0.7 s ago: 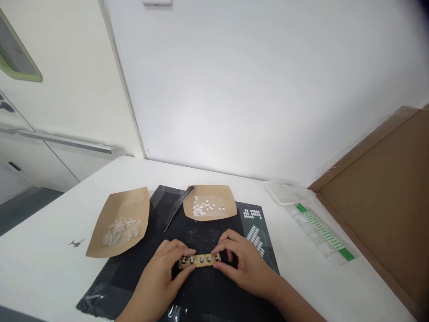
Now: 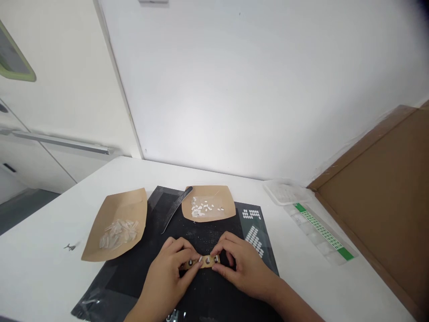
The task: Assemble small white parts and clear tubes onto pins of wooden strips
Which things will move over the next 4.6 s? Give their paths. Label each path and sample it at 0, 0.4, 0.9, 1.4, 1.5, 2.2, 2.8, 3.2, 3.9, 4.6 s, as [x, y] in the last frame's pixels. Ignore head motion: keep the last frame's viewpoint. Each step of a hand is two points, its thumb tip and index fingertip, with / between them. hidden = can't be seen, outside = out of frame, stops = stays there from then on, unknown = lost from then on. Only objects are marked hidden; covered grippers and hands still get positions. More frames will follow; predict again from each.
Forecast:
wooden strip with metal pins: [200, 262] [199, 263] [200, 262] [199, 260] [201, 261] [203, 258] [214, 261] stops
small metal pin stand: [70, 247] [70, 247] [70, 247] [70, 247] [70, 247] [70, 247] [70, 247] [79, 244] [234, 229] [236, 239]
left hand: [200, 259]/[201, 264] [198, 263]/[200, 265] [198, 261]/[199, 263] [197, 262]/[196, 263] [197, 265]/[198, 259] [157, 278]/[169, 266] [68, 245]/[44, 242] [75, 246]/[77, 247] [230, 231]/[228, 237] [233, 240]/[231, 247]
right hand: [216, 267]/[213, 259] [216, 268]/[213, 259] [216, 269]/[214, 257] [214, 271]/[212, 257] [216, 271]/[215, 259] [217, 273]/[219, 259] [216, 285]/[220, 252] [218, 294]/[220, 253] [239, 233]/[237, 243] [240, 239]/[231, 247]

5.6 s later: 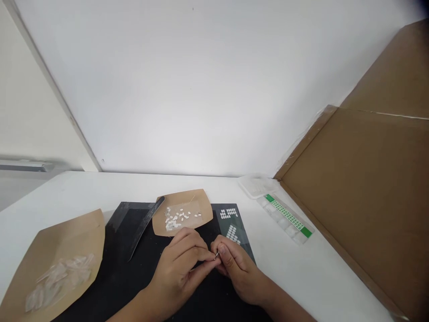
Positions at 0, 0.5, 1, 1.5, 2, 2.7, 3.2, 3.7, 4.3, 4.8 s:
left hand: [213, 259]/[216, 261] [210, 259]/[213, 264] [211, 257]/[214, 261] [206, 254]/[215, 255] [208, 253]/[216, 253] [206, 251]/[213, 251] [206, 254]/[212, 258] [205, 253]/[211, 259] [208, 257]/[213, 256] [210, 256]/[213, 262]
right hand: [218, 244]/[218, 265] [217, 251]/[215, 269] [213, 253]/[211, 262] [216, 255]/[214, 256] [216, 256]/[218, 263] [213, 256]/[212, 259] [210, 262]/[211, 265] [209, 260]/[214, 263] [213, 257]/[210, 261] [214, 254]/[206, 253]

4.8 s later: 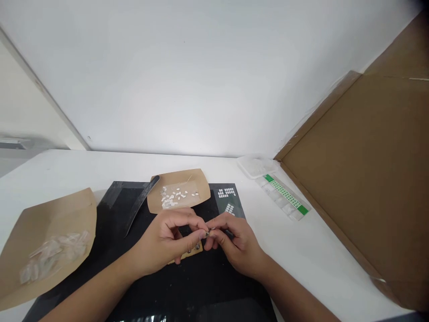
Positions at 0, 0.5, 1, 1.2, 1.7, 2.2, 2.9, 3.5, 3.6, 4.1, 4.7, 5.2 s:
wooden strip with metal pins: [187, 254] [187, 254] [187, 254] [187, 254] [187, 254] [187, 254] [187, 254] [187, 254] [187, 254] [186, 254] [196, 237] [194, 237]
small metal pin stand: [208, 233] [207, 237] [207, 234] [208, 233] [208, 235] [207, 233] [244, 201] [260, 204] stops
left hand: [208, 233]/[210, 238] [209, 234]/[207, 239] [210, 230]/[206, 235] [210, 230]/[208, 235] [208, 229]/[207, 235] [191, 210]/[194, 212] [173, 192]/[175, 188] [200, 251]/[197, 241] [200, 268]/[196, 246] [192, 253]/[191, 249] [198, 241]/[200, 234] [195, 242]/[198, 235]
right hand: [211, 231]/[204, 230] [207, 236]/[203, 233] [209, 233]/[206, 236] [210, 232]/[207, 236] [211, 230]/[208, 235] [211, 234]/[207, 232] [244, 204]/[243, 202] [260, 205]/[260, 205] [260, 205]/[260, 204] [264, 207]/[271, 210] [206, 244]/[205, 230] [216, 235]/[215, 219]

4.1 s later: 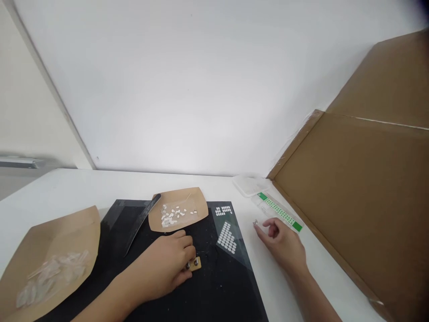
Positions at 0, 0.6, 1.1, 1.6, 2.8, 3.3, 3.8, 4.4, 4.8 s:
wooden strip with metal pins: [188, 266] [195, 253] [193, 255] [195, 256] [188, 259] stops
clear plastic nail tip: hidden hidden hidden hidden hidden hidden hidden [203, 215] [187, 205]
left hand: [190, 271]/[190, 267] [197, 259]/[198, 252] [194, 260]/[197, 253] [196, 259]/[196, 258] unknown
right hand: [258, 224]/[265, 227] [204, 262]/[203, 248] [214, 252]/[213, 236] [227, 252]/[225, 226] [237, 218]/[227, 210] [238, 220]/[241, 197] [237, 223]/[238, 200] [204, 228]/[205, 215] [188, 207]/[188, 208]

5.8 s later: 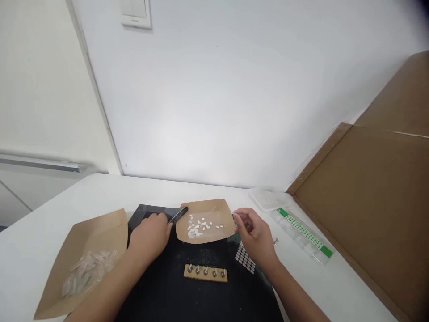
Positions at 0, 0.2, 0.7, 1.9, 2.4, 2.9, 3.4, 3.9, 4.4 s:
black nail file: [172, 221] [171, 209] [187, 207] [199, 217] stops
clear plastic nail tip: [234, 216] [231, 217] [224, 226] [209, 210] [206, 215] [208, 206] stops
left hand: [168, 221]/[163, 228] [169, 210]/[164, 218] [183, 212]/[185, 206] [201, 219]/[201, 217] [201, 221]/[202, 217] [198, 221]/[201, 218] [198, 222]/[203, 219] [198, 218]/[199, 211] [198, 220]/[202, 216]
right hand: [236, 215]/[235, 216] [232, 217]/[232, 219] [227, 224]/[227, 228] [211, 211]/[214, 217] [211, 214]/[213, 223] [210, 211]/[213, 218] [210, 208]/[213, 216] [213, 205]/[212, 210] [212, 209]/[213, 217]

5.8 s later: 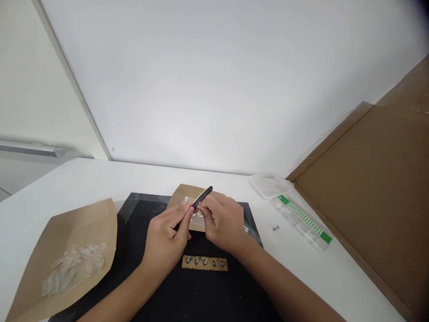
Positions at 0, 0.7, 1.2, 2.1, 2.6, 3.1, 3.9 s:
black nail file: [194, 206] [194, 206] [194, 205] [194, 203] [193, 203] [198, 204] [207, 211]
clear plastic nail tip: [199, 206] [199, 205] [200, 204] [201, 197] [202, 195] [204, 203] [213, 217]
left hand: [193, 211]/[199, 210] [192, 210]/[199, 210] [192, 209]/[199, 208] [191, 210]/[197, 209] [191, 210]/[198, 208] [194, 212]/[201, 205] [201, 226]/[213, 212]
right hand: [204, 202]/[206, 211] [203, 201]/[206, 210] [206, 203]/[206, 210] [204, 201]/[206, 210] [205, 199]/[208, 208] [207, 203]/[208, 209] [220, 221]/[219, 220]

